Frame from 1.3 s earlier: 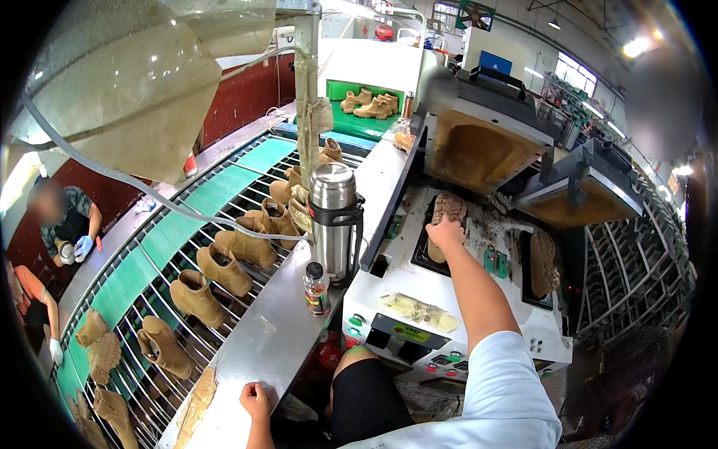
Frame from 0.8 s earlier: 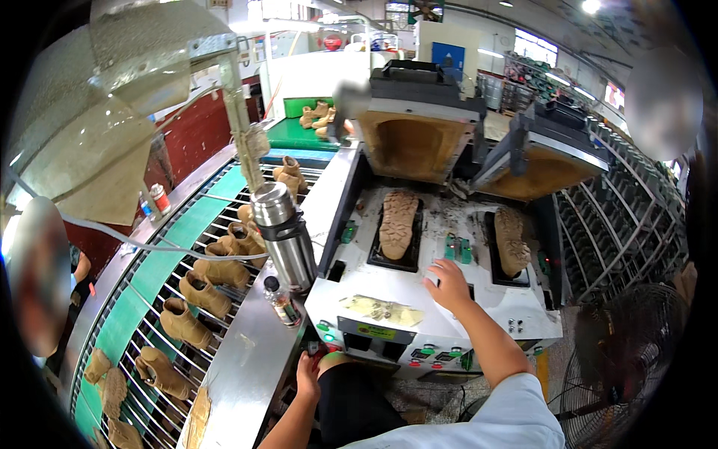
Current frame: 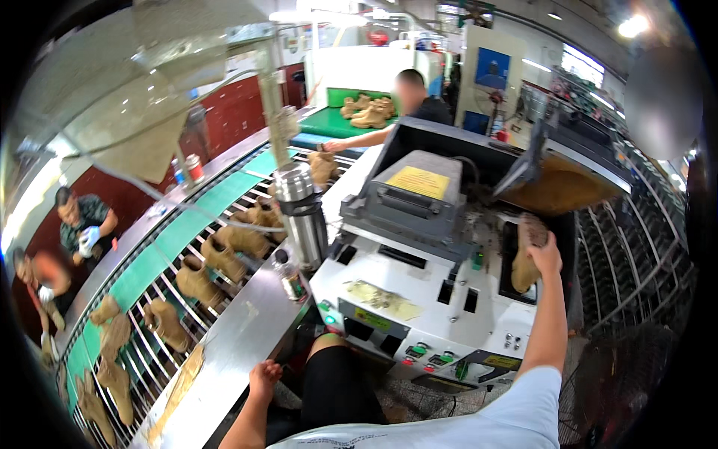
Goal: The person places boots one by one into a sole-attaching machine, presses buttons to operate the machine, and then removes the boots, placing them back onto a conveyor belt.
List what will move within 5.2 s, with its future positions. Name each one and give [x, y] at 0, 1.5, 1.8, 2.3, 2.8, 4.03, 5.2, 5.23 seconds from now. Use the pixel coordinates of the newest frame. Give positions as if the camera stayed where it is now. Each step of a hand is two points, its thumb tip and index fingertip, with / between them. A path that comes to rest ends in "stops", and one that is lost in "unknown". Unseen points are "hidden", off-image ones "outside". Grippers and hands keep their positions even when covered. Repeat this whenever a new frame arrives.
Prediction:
tan suede boot: [528, 251] [153, 339] [161, 339] stops
tan suede boot: [104, 310] [104, 310] [104, 310] [107, 308] [108, 324] [429, 354] [539, 248] [536, 247]
left hand: [264, 365]/[273, 365] [163, 348]/[152, 348] [148, 353]/[140, 351] [107, 305]/[108, 312] [113, 341]/[112, 337] [384, 388]/[388, 370] [269, 359]/[263, 354] [268, 360]/[262, 355]
right hand: [530, 252]/[550, 232] [290, 394]/[291, 390] [290, 378]/[292, 377] [251, 351]/[254, 351] [250, 354]/[251, 353] [435, 399]/[459, 338] [533, 242]/[554, 219] [531, 243]/[553, 220]

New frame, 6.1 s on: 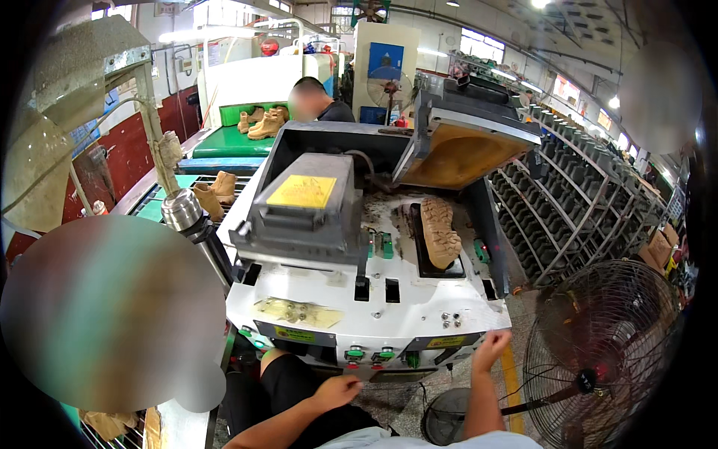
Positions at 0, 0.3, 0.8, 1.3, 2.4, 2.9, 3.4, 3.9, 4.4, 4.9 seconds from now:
tan suede boot: hidden [304, 228] [304, 228] [315, 221] outside hidden [107, 443] stops
tan suede boot: [95, 405] [95, 405] [95, 405] [95, 405] [95, 405] [95, 405] [98, 397] [85, 403] [183, 422] [290, 312]
left hand: [362, 386]/[358, 385] [386, 361]/[387, 364] [287, 365]/[291, 364] [288, 355]/[293, 355] outside unknown
right hand: [492, 331]/[494, 337] [491, 342]/[485, 350] [302, 286]/[305, 272] [307, 216]/[329, 181] [227, 423]/[216, 406] [290, 406]/[289, 402] [287, 402]/[288, 402] [283, 409]/[281, 406] [212, 434]/[205, 391] [306, 322]/[321, 271]

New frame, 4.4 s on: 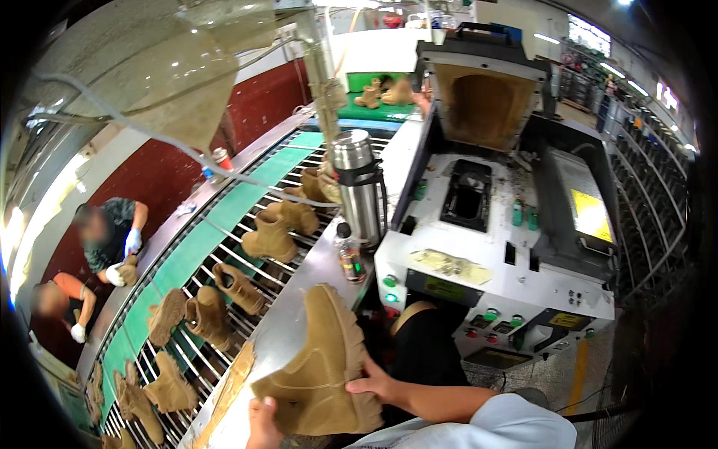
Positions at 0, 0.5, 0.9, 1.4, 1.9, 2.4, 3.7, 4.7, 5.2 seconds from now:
tan suede boot: [578, 231] [578, 231] [578, 231] [578, 231] [578, 231] [578, 231] [482, 285] [203, 343] [203, 341]
tan suede boot: [320, 370] [467, 262] [496, 174] [475, 189] [474, 184] [474, 184] hidden hidden hidden
left hand: [269, 397]/[279, 389] [412, 307]/[420, 318] [409, 316]/[411, 322] [407, 317]/[409, 321] [391, 311]/[391, 301] [391, 301]/[383, 292] [400, 357]/[400, 312] [223, 365]/[203, 355] [179, 324]/[174, 306]
right hand: [347, 386]/[344, 338] [487, 272]/[496, 228] [495, 161]/[510, 142] [465, 186]/[487, 167] [468, 228]/[478, 210] [577, 259]/[591, 242] [458, 339]/[460, 312] [300, 370]/[298, 364] [284, 383]/[287, 379]

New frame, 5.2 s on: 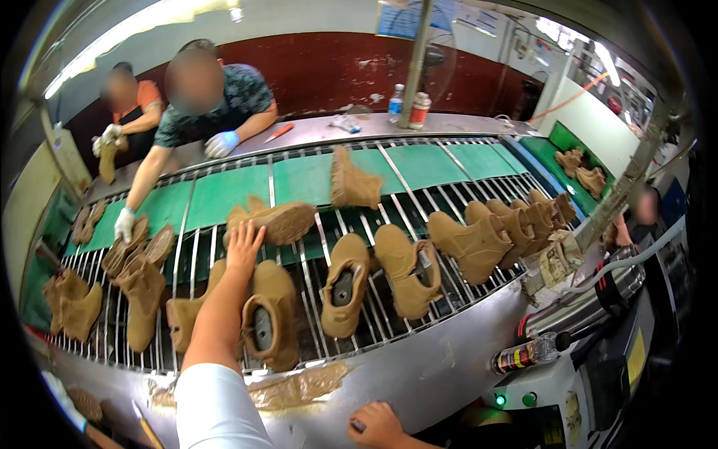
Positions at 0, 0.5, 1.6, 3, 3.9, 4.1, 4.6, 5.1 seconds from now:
tan suede boot: [625, 357] [625, 357] [625, 357] [625, 357] [625, 357] [625, 357] [617, 349] [624, 385]
left hand: [251, 248]/[262, 226] [251, 248]/[265, 225] [461, 440]/[463, 439] [476, 430]/[475, 433] [484, 434]/[485, 435] [436, 405]/[435, 406] [389, 403]/[394, 401] outside/[510, 436]

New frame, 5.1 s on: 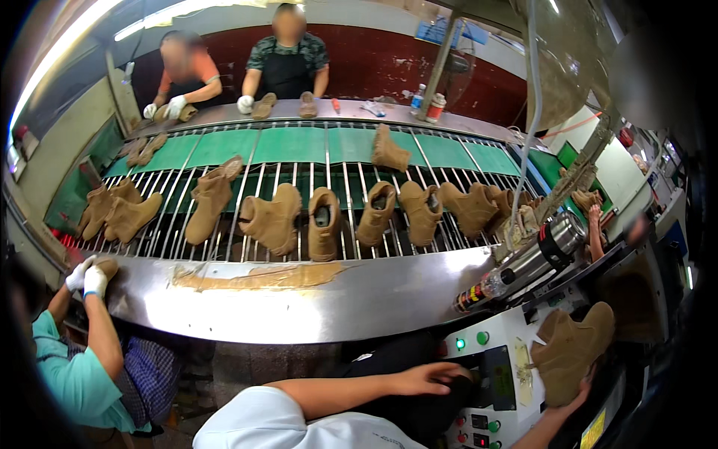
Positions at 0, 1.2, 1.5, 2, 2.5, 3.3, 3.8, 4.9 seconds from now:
tan suede boot: [572, 350] [239, 207] [253, 206] stops
tan suede boot: [388, 150] [388, 150] [388, 150] [394, 148] [392, 156] [414, 287] [495, 393] [466, 337]
left hand: [444, 391]/[458, 366] [240, 224]/[233, 215] [238, 215]/[218, 203] [386, 142]/[372, 143] [384, 155]/[376, 155] [355, 303]/[391, 314] [454, 375]/[446, 391] [460, 324]/[458, 330]
right hand: [587, 380]/[592, 357] [383, 375]/[388, 358] [398, 334]/[401, 327] [396, 299]/[399, 299] [394, 297]/[398, 294] [434, 313]/[412, 289] [495, 419]/[504, 388] [576, 331]/[577, 337]

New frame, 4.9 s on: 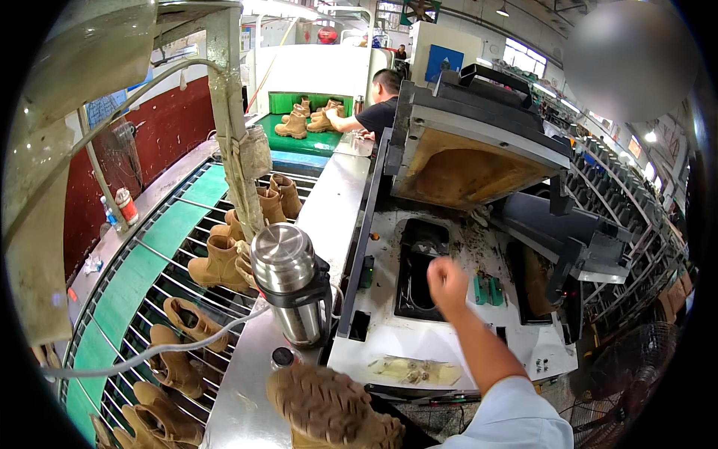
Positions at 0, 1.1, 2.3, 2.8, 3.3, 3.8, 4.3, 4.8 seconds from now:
tan suede boot: [331, 410] [400, 422] [435, 264] [435, 264] [439, 266] [438, 265] [445, 270] [445, 270]
left hand: [312, 410]/[320, 409] [359, 434]/[366, 419] [268, 435]/[270, 435] [263, 430]/[265, 430] [262, 431]/[265, 431] [264, 430]/[267, 430] [274, 423]/[273, 417] [322, 409]/[326, 399]
right hand: [427, 276]/[434, 277] outside/[458, 408] [435, 265]/[471, 238] [422, 269]/[456, 253] [422, 271]/[450, 261] [419, 290]/[441, 255] [495, 296]/[503, 284] [538, 291]/[559, 268]

